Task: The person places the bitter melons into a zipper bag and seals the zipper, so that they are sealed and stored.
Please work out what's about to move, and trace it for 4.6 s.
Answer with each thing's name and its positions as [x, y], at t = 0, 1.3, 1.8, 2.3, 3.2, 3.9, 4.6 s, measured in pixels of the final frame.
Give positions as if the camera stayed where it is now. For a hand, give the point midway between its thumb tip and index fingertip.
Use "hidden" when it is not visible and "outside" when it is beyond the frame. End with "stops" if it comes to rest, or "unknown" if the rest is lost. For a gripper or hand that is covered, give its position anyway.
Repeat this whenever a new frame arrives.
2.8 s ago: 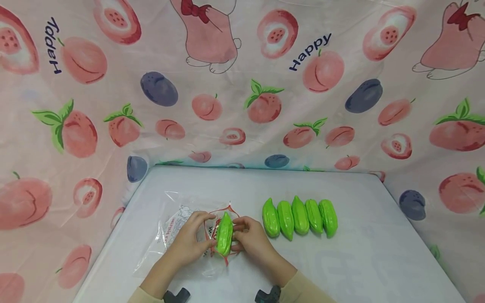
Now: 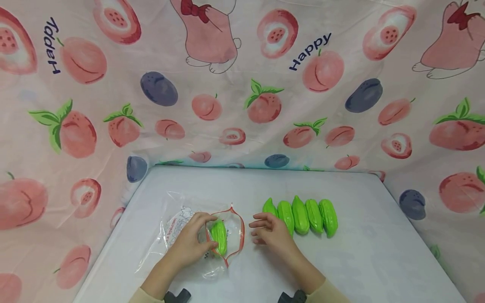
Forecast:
right hand: [255, 223] [283, 215] [296, 210] [309, 205] [327, 203] [335, 204] [336, 206]

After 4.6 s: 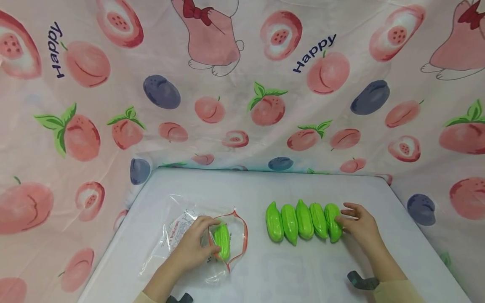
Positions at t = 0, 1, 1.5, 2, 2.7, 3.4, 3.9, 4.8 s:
green bitter melon: [333, 222] [335, 223] [336, 223] [337, 224] [338, 223] [331, 220] [317, 220] [288, 224]
right hand: [341, 210] [339, 215] [341, 215] [342, 216] [343, 215] [335, 211] [321, 211] [293, 214]

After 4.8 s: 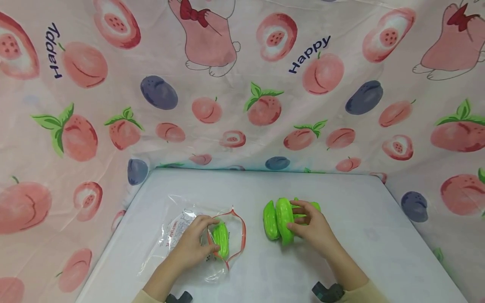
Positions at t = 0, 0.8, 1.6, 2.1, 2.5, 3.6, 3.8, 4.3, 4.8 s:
green bitter melon: [285, 221] [263, 225] [245, 231] [242, 227] [237, 231] [233, 237] [232, 238] [230, 239] [226, 239]
right hand: [289, 212] [268, 217] [249, 222] [247, 218] [242, 224] [236, 231] [236, 231] [237, 233] [239, 234]

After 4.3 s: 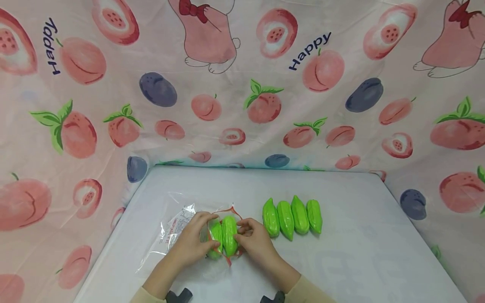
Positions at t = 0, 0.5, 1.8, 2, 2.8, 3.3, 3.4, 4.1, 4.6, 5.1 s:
green bitter melon: [230, 236] [225, 236] [219, 239] stops
right hand: [237, 231] [238, 231] [235, 233] [234, 235] [239, 231] [244, 228] [245, 227] [254, 222] [261, 219] [271, 216]

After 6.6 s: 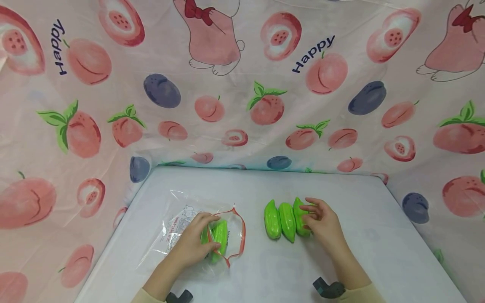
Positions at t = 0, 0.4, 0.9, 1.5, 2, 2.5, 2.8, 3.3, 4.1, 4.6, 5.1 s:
right hand: [305, 206] [314, 205] [321, 205] [323, 208] [321, 209] [320, 211] [320, 211] [320, 212] [319, 209] [316, 207] [312, 207]

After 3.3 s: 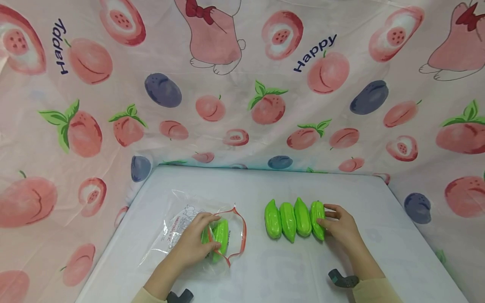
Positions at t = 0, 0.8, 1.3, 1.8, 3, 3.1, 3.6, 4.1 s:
green bitter melon: [318, 220] [317, 217] [315, 216] [309, 216] [277, 223] [274, 226] [258, 231] [248, 232]
right hand: [321, 212] [321, 209] [318, 207] [313, 207] [280, 215] [277, 217] [260, 222] [251, 223]

